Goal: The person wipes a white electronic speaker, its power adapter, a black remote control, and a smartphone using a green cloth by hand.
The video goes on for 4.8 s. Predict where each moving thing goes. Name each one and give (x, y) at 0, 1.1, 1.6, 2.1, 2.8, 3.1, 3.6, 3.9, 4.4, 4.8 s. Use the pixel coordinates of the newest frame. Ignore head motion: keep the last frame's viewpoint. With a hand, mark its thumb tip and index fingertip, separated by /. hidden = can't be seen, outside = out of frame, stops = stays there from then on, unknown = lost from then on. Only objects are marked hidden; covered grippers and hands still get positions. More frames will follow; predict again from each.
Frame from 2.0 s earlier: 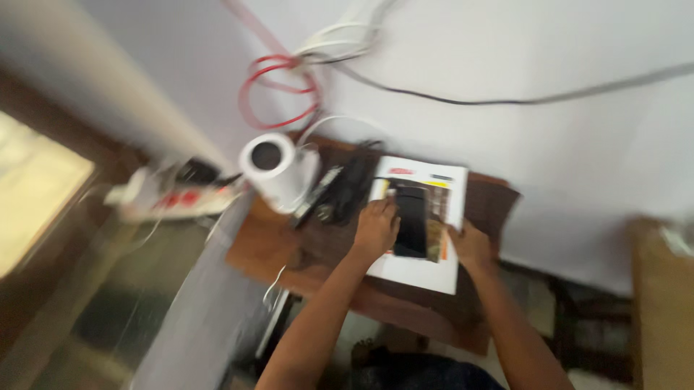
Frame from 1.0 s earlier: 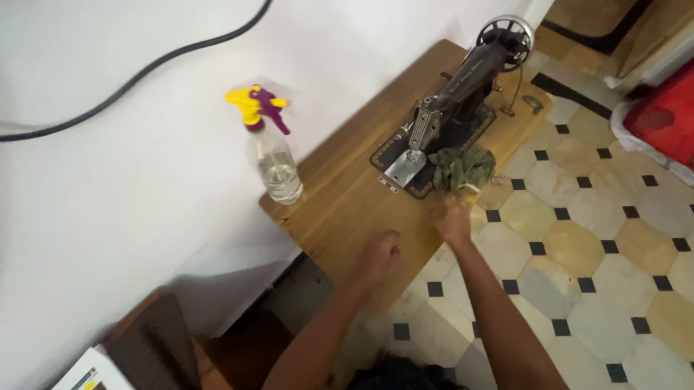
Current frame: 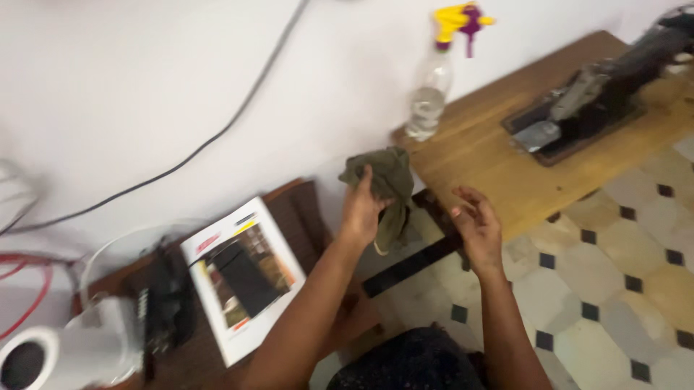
green cloth: (384, 190) (214, 191) (227, 199) (244, 213) (241, 273) (171, 288) outside (29, 337) (32, 330) (77, 350)
white cylindrical speaker: (67, 355) (67, 355) (67, 355) (67, 355) (67, 355) (59, 355) (26, 377) (52, 371) (63, 363) (48, 359)
left hand: (369, 167)/(378, 166) (177, 189)/(215, 162) (193, 195)/(223, 170) (206, 206)/(236, 186) (185, 273)/(199, 264) (89, 356)/(81, 369) (66, 371)/outside (81, 359)/(20, 356) (93, 354)/(22, 353) (84, 356)/(21, 351)
right hand: (452, 211)/(461, 189) (396, 228)/(397, 226) (431, 266)/(434, 267) (372, 200)/(375, 192) (257, 234)/(253, 221) (162, 251)/(160, 223) (24, 328)/(1, 321) (48, 351)/(25, 369) (35, 351)/(8, 366) (74, 318)/(49, 316)

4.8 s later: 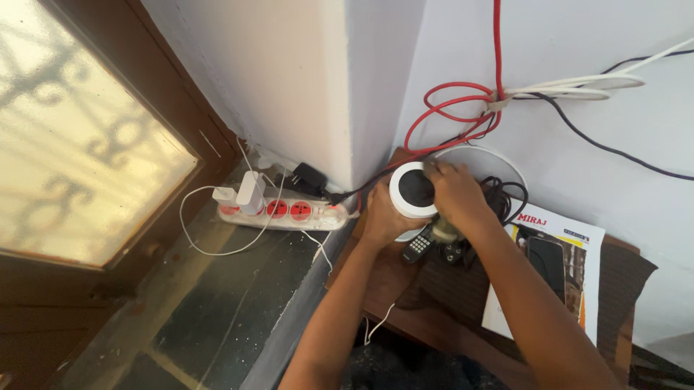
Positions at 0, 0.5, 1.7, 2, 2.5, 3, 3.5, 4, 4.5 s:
green cloth: (445, 217) (450, 215) (439, 231) (415, 208) (450, 260) (437, 221) (465, 262) (546, 257) (559, 272)
white cylindrical speaker: (413, 197) (412, 197) (415, 200) (414, 193) (421, 205) (416, 210) (401, 218) (394, 212) (394, 212)
black remote control: (421, 244) (421, 244) (421, 244) (421, 244) (421, 244) (421, 244) (421, 244) (421, 244) (449, 240)
left hand: (430, 220)/(402, 173) (431, 220)/(397, 175) (431, 224)/(399, 178) (423, 216)/(392, 181) (426, 222)/(393, 180) (438, 204)/(400, 168) (405, 238)/(397, 170) (405, 236)/(393, 238) (429, 268)/(410, 249)
right hand: (441, 187)/(428, 167) (420, 192)/(409, 181) (433, 204)/(426, 196) (443, 178)/(440, 161) (458, 238)/(434, 238) (445, 209)/(445, 177) (446, 243)/(442, 226) (547, 242)/(538, 220) (565, 263)/(555, 237)

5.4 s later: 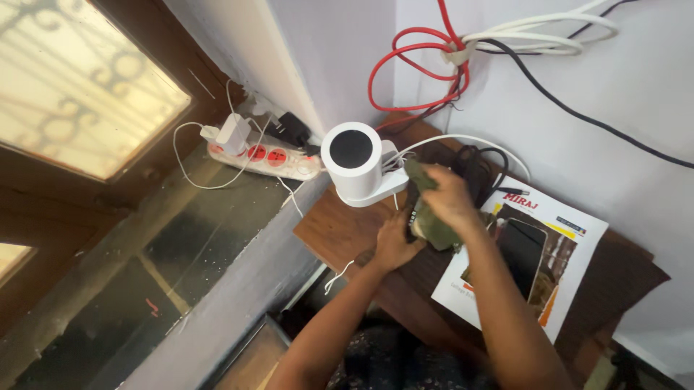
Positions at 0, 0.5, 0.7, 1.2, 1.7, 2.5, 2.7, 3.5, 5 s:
green cloth: (432, 211) (452, 212) (450, 211) (450, 209) (428, 154) (442, 155) (420, 170) (407, 213) (346, 207)
white cylindrical speaker: (357, 163) (354, 159) (353, 157) (352, 158) (350, 160) (355, 160) (356, 159) (360, 157) (324, 165)
black remote control: (415, 217) (421, 202) stops
left hand: (422, 241)/(408, 206) (375, 196)/(324, 172) (377, 189)/(326, 163) (372, 187)/(335, 165) (374, 189)/(334, 162) (375, 190)/(335, 161) (377, 191)/(336, 164) (369, 195)/(333, 171) (352, 203)/(337, 190)
right hand: (427, 193)/(420, 165) (403, 197)/(400, 175) (403, 195)/(396, 175) (405, 190)/(402, 177) (373, 157)/(365, 145) (399, 161)/(386, 149) (408, 154)/(399, 143) (405, 196)/(397, 188) (324, 128)/(327, 123)

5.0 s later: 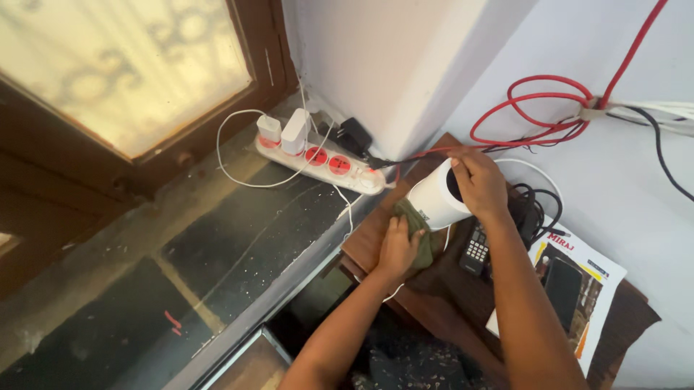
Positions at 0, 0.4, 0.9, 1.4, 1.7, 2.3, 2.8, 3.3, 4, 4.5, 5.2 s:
green cloth: (414, 233) (423, 198) (419, 206) (438, 202) (423, 214) (417, 247) (472, 271) (516, 259) (443, 249) (461, 253) (501, 211)
white cylindrical speaker: (441, 195) (453, 200) (455, 197) (462, 193) (458, 195) (447, 200) (456, 204) (476, 210) (464, 206) (452, 209) (446, 205)
left hand: (423, 231)/(406, 213) (428, 198)/(423, 181) (425, 187)/(419, 182) (447, 207)/(437, 187) (431, 171)/(429, 174) (423, 230)/(414, 238) (482, 246)/(470, 248) (502, 208)/(480, 204) (475, 233)/(458, 171) (448, 232)/(455, 168) (451, 226)/(438, 160)
right hand: (455, 159)/(453, 154) (456, 169)/(450, 162) (460, 165)/(453, 157) (474, 158)/(466, 149) (473, 158)/(466, 151) (468, 163)/(464, 158) (504, 165)/(492, 155) (537, 251)/(540, 241) (454, 241)/(476, 218) (460, 236)/(461, 214) (459, 194)/(454, 189)

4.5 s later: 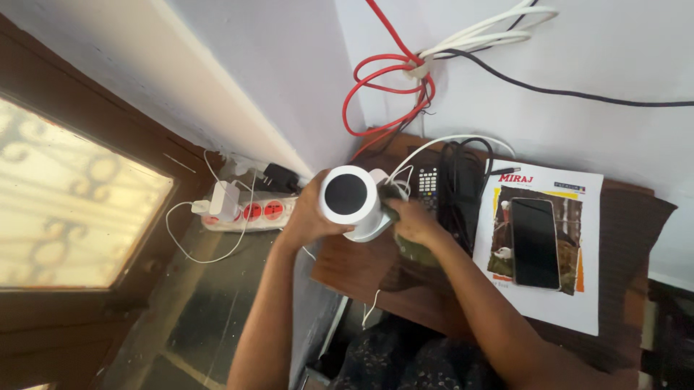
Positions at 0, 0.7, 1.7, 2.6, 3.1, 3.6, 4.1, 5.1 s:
green cloth: (408, 227) (427, 168) (387, 220) (399, 224) (375, 148) (353, 181) (367, 223) (406, 246)
white cylindrical speaker: (354, 203) (355, 199) (351, 196) (363, 195) (365, 197) (359, 207) (374, 184) (384, 186)
left hand: (353, 226)/(331, 168) (363, 216)/(320, 168) (368, 204)/(313, 170) (348, 223)/(330, 196) (355, 225)/(330, 200) (359, 223)/(330, 206) (325, 244)/(322, 231) (364, 225)/(357, 203)
right hand: (398, 212)/(389, 193) (382, 175)/(377, 172) (388, 210)/(380, 190) (398, 211)/(391, 188) (387, 168)/(373, 148) (320, 203)/(318, 201) (337, 240)/(341, 223) (406, 225)/(410, 203)

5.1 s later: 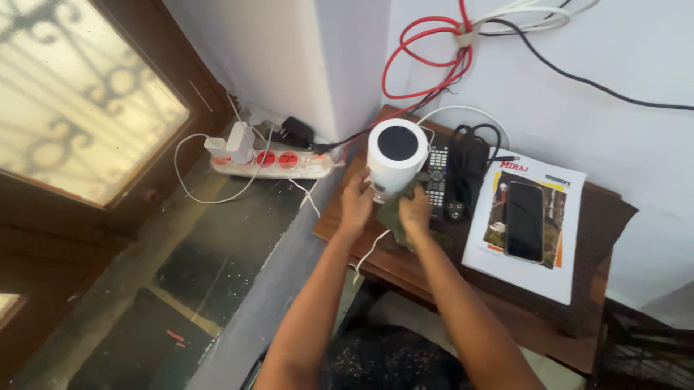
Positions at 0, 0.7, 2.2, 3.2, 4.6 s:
green cloth: (403, 220) (439, 198) (350, 224) (105, 243) (367, 301)
small dark wooden table: (466, 222) (466, 222) (466, 222) (466, 222) (452, 226)
left hand: (371, 190)/(367, 169) (382, 174)/(366, 142) (338, 200)/(342, 189) (242, 240)/(223, 206) (397, 262)/(392, 260)
right hand: (407, 199)/(414, 181) (425, 184)/(429, 158) (362, 228)/(354, 212) (269, 230)/(267, 223) (585, 312)/(593, 306)

